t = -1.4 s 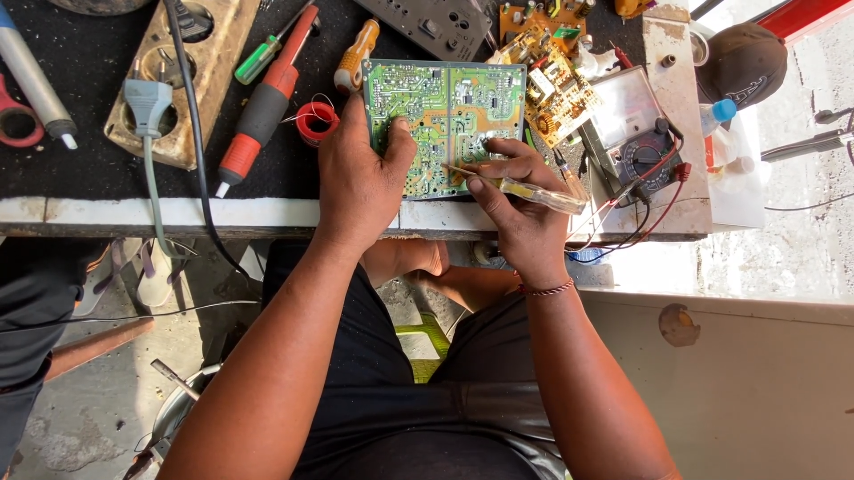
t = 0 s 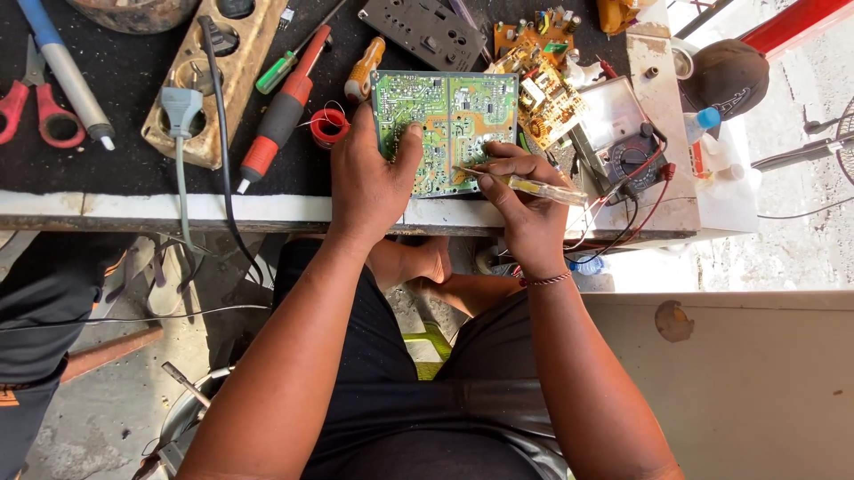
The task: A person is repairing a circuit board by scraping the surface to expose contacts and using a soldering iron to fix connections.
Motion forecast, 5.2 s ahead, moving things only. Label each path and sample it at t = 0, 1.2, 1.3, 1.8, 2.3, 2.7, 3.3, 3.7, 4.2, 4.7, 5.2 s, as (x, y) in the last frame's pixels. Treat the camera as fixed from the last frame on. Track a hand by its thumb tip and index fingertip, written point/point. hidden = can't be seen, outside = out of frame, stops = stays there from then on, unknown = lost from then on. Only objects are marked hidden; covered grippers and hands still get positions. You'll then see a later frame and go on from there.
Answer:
green circuit board: (444, 133) (446, 135) (447, 134) (445, 135) (445, 134) (452, 134) (457, 140) stops
clear-handled tester screwdriver: (526, 185) (527, 185) (528, 184) (527, 186) (543, 182) (558, 185) (537, 181) stops
left hand: (416, 119)/(396, 118) (440, 140)/(400, 120) (439, 140)/(399, 120) (435, 144)/(395, 123) (439, 139)/(399, 117) (445, 142)/(402, 94) (434, 157)/(409, 107) (442, 163)/(392, 102) (439, 160)/(388, 97) (435, 159)/(392, 100) (427, 161)/(387, 101)
right hand: (480, 177)/(490, 173) (481, 176)/(494, 171) (480, 176)/(494, 170) (481, 179)/(494, 171) (498, 167)/(509, 164) (523, 142)/(557, 122) (496, 156)/(523, 133) stops

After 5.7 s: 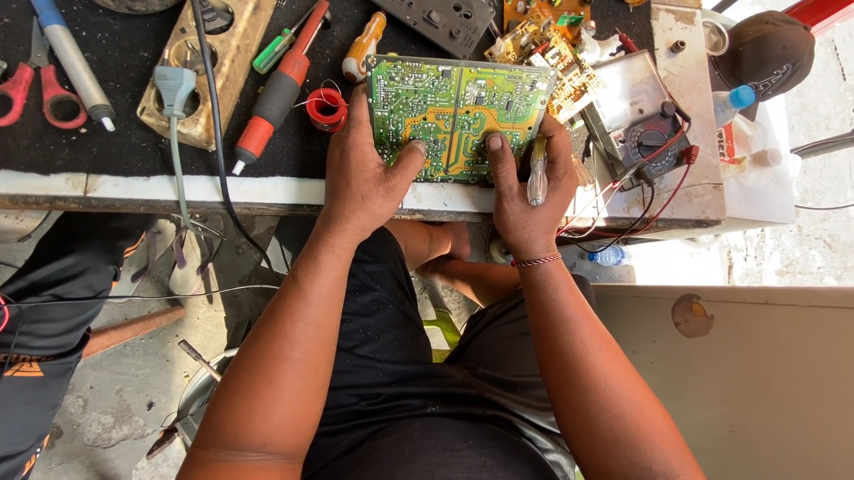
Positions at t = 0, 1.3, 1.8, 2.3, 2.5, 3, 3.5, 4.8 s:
left hand: (416, 143)/(391, 86) (412, 145)/(391, 91) (406, 150)/(391, 90) (405, 150)/(391, 90) (405, 151)/(393, 89) (404, 141)/(389, 90) (405, 138)/(388, 89) (415, 126)/(393, 92)

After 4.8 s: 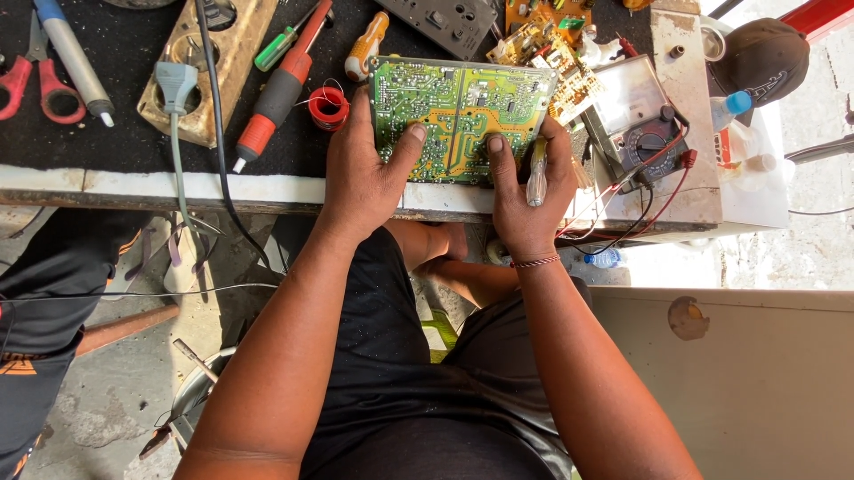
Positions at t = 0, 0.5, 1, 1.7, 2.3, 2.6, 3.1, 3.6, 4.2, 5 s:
left hand: (418, 125)/(396, 91) (412, 136)/(391, 88) (416, 129)/(396, 92) (416, 127)/(398, 94) (437, 124)/(398, 87) (441, 115)/(375, 72) (438, 111)/(376, 71) (422, 119)/(384, 81) (406, 121)/(389, 76) (414, 109)/(400, 83)

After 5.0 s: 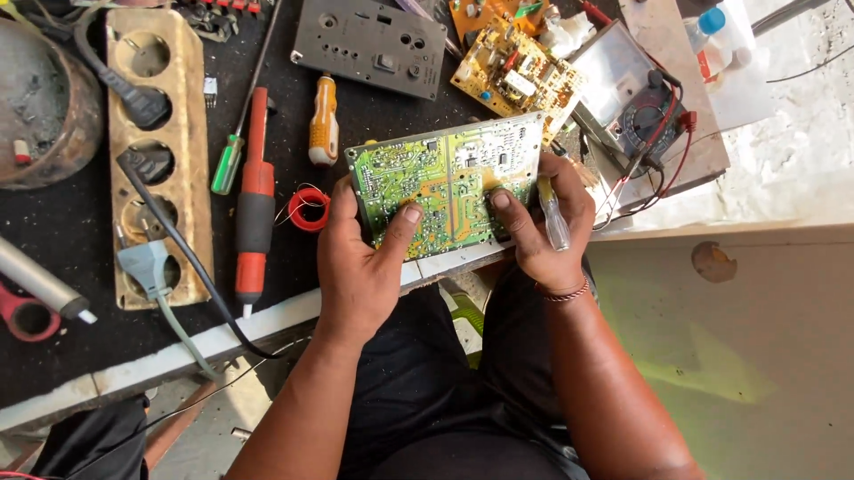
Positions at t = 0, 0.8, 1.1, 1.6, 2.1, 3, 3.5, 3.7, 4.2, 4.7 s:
green circuit board: (448, 189) (448, 209) (447, 203) stops
clear-handled tester screwdriver: (550, 209) (599, 171) (549, 145) (520, 135) (509, 128) (509, 115) (505, 112) (504, 113) stops
left hand: (414, 203)/(386, 173) (416, 201)/(392, 181) (405, 184)/(383, 182) stops
right hand: (499, 193)/(524, 173) (564, 153)/(542, 133) (494, 154)/(499, 139) (478, 150)/(485, 136) (469, 147)/(479, 140) (463, 143)/(476, 122) (466, 140)/(470, 122) (466, 142)/(470, 122) (470, 139)/(473, 122) (470, 143)/(473, 128)

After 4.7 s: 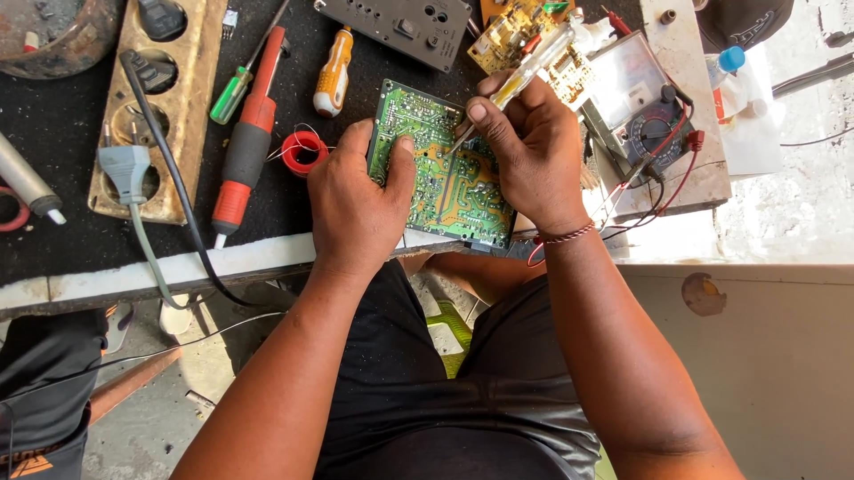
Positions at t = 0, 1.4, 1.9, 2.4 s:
clear-handled tester screwdriver: (511, 88) (517, 86) (526, 106) (535, 153)
right hand: (475, 106)/(481, 95) (477, 101)/(490, 96) (475, 117)/(497, 115) (489, 143)/(490, 149)

